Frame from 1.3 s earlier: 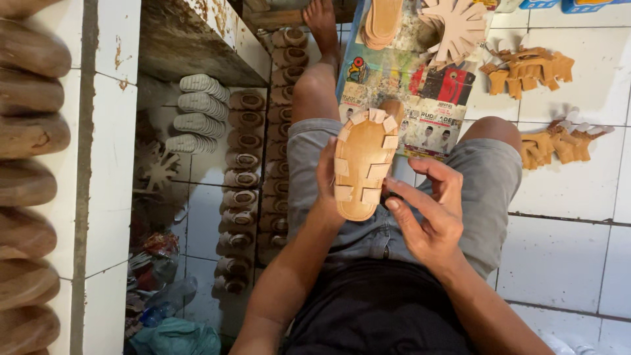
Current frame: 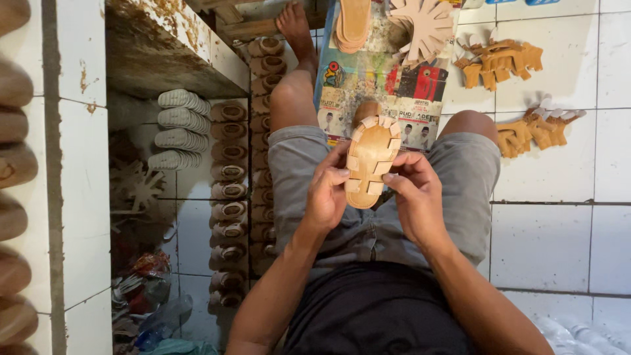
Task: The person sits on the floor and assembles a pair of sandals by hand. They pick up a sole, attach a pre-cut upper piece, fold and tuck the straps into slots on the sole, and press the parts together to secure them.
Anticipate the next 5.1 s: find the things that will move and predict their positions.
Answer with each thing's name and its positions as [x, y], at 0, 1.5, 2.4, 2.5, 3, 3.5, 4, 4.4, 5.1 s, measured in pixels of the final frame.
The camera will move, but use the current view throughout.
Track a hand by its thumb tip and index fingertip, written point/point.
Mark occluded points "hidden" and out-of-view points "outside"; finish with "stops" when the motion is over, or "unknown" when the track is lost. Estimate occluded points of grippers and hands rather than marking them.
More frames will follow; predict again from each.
strapped sandal on a wooden last: [371, 162] [368, 161] [361, 158] [366, 160] [377, 215] [375, 227] [385, 229] [386, 224] [260, 287]
left hand: [342, 172]/[357, 142] [346, 173]/[358, 143] [339, 167]/[346, 137] [339, 168]/[344, 138] [363, 211]/[364, 182] [364, 215]/[374, 201] [388, 222]/[385, 208] [360, 194]/[380, 182] [251, 265]/[255, 270]
right hand: [388, 176]/[395, 162] [388, 169]/[390, 162] [383, 167]/[370, 156] [388, 166]/[371, 156] [395, 185]/[381, 167] [387, 211]/[375, 194] [398, 215]/[390, 205] [413, 190]/[399, 174] [449, 157]/[446, 156]

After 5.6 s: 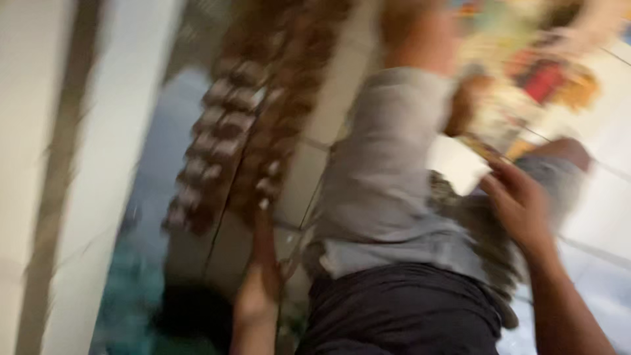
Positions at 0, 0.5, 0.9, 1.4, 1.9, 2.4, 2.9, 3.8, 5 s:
wooden shoe last: [467, 104] [496, 99] [532, 125] [596, 108] [604, 97] [621, 150] outside [574, 88] outside
tan insole: outside outside outside outside [562, 76] [576, 72] [574, 87] [482, 84] hidden
left hand: [256, 174]/[252, 180] [367, 15]/outside outside outside [566, 157]/[539, 73] [601, 217]/[579, 72] [581, 223]/[585, 93] [516, 128]/[483, 51] outside
right hand: [482, 172]/[485, 161] [502, 98]/[480, 103] [556, 119]/[515, 103] [609, 111]/[572, 79] [536, 149]/[600, 109] [530, 180]/[593, 162] [537, 191]/[600, 176] [561, 137]/[623, 72] [606, 182]/outside

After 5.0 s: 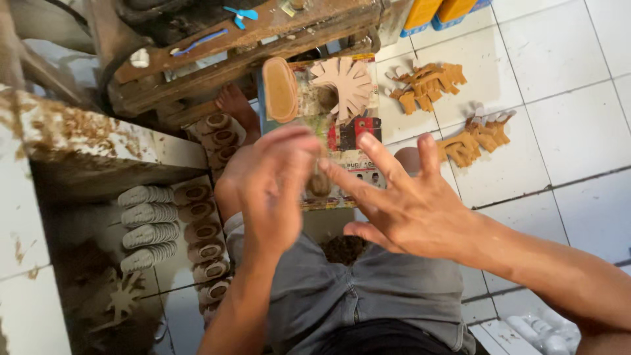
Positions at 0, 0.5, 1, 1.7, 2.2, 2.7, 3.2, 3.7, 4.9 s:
left hand: [303, 160]/[312, 148] [367, 194]/[370, 183] [365, 205]/[370, 194] [358, 183]/[360, 180] [372, 220]/[372, 205] [372, 244]/[374, 229] [367, 239]/[367, 222] [369, 246]/[367, 231] [366, 217]/[370, 214]
right hand: [350, 230]/[369, 197] [357, 205]/[351, 177] [373, 206]/[354, 184] [364, 214]/[348, 188] [378, 225]/[377, 210] [380, 231]/[374, 219] [373, 226]/[360, 209] [380, 211]/[375, 204] [374, 211]/[357, 197]

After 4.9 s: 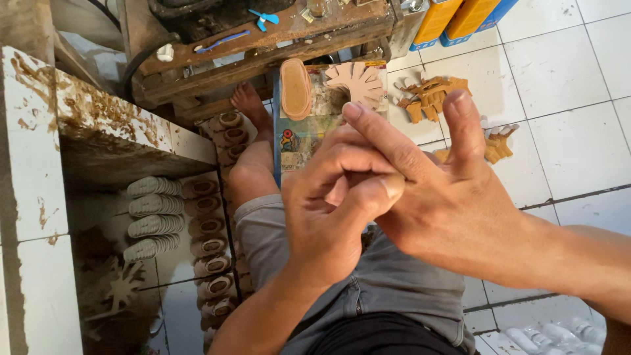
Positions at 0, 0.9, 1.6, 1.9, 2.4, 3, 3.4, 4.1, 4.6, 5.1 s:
wooden shoe last: [324, 155] [324, 155] [324, 155] [324, 155] [324, 155] [324, 155] [324, 155] [315, 158] [311, 200] [316, 222]
left hand: [385, 186]/[390, 182] [377, 184]/[368, 172] [369, 189]/[380, 187] [385, 191]/[380, 179] [385, 198]/[384, 183] [343, 154]/[363, 161] [303, 135]/[292, 126] [352, 164]/[325, 157] [363, 236]/[304, 165] [368, 254]/[310, 171]
right hand: [389, 191]/[374, 177] [407, 192]/[400, 178] [398, 180]/[392, 174] [399, 178]/[390, 170] [406, 184]/[397, 177] [386, 190]/[374, 182] [357, 176]/[365, 124] [335, 175]/[335, 157] [360, 224]/[375, 194] [360, 233]/[377, 205]

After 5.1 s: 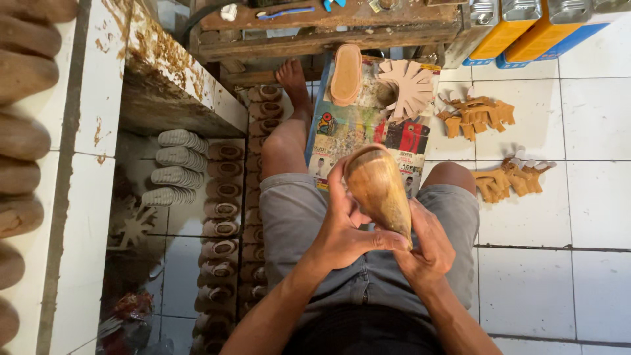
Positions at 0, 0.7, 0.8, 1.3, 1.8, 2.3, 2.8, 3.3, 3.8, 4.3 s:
wooden shoe last: [380, 192] [374, 196] [355, 182] [353, 187] [406, 95] [406, 98] [396, 178] [396, 200] [380, 253] [372, 293]
tan insole: [369, 148] [366, 176] [366, 180] [365, 194] [419, 108] [418, 110] [392, 137] [393, 153] hidden hidden
pre-cut sandal upper with straps: [410, 87] [410, 87] [410, 87] [407, 86] [415, 76] [512, 169] [447, 177] [455, 190] [377, 216] [365, 266]
left hand: [397, 246]/[354, 154] [382, 239]/[346, 160] [366, 216]/[333, 154] [361, 205]/[340, 166] [422, 101]/[397, 78] [415, 113]/[391, 81] [409, 231]/[377, 138] [408, 257]/[375, 150] [381, 262]/[368, 185] [374, 332]/[373, 238]
right hand: [388, 226]/[412, 202] [382, 231]/[400, 200] [382, 218]/[391, 187] [389, 89]/[415, 67] [413, 76]/[412, 76] [512, 171]/[555, 161] [396, 216]/[429, 190] [395, 234]/[429, 208] [412, 228]/[405, 216] [380, 271]/[378, 235]

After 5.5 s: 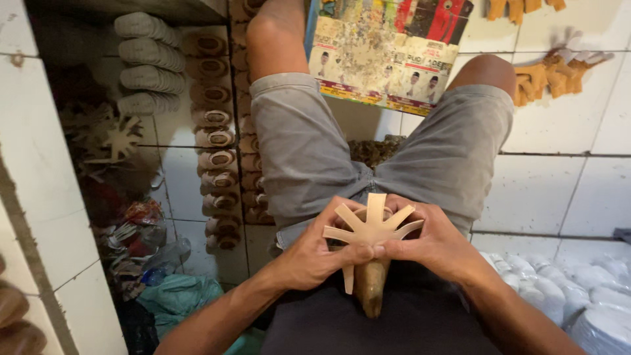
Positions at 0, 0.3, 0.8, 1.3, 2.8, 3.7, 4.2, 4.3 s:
wooden shoe last: [371, 271] [370, 274] [370, 277] [368, 279] [369, 278] [348, 289] [340, 289] [342, 291]
pre-cut sandal upper with straps: [372, 230] [370, 232] [371, 234] [363, 241] [368, 236] [333, 254] [322, 256] [321, 258]
left hand: [370, 252]/[369, 218] [368, 252]/[367, 216] [368, 254]/[366, 216] [359, 261]/[355, 224] [366, 260]/[363, 221] [325, 270]/[317, 228] [314, 272]/[308, 229] [314, 274]/[309, 229]
right hand: [380, 250]/[374, 225] [381, 250]/[370, 219] [380, 252]/[370, 224] [380, 265]/[369, 208] [376, 256]/[369, 232] [369, 255]/[368, 260] [363, 253]/[358, 259] [362, 255]/[357, 259]

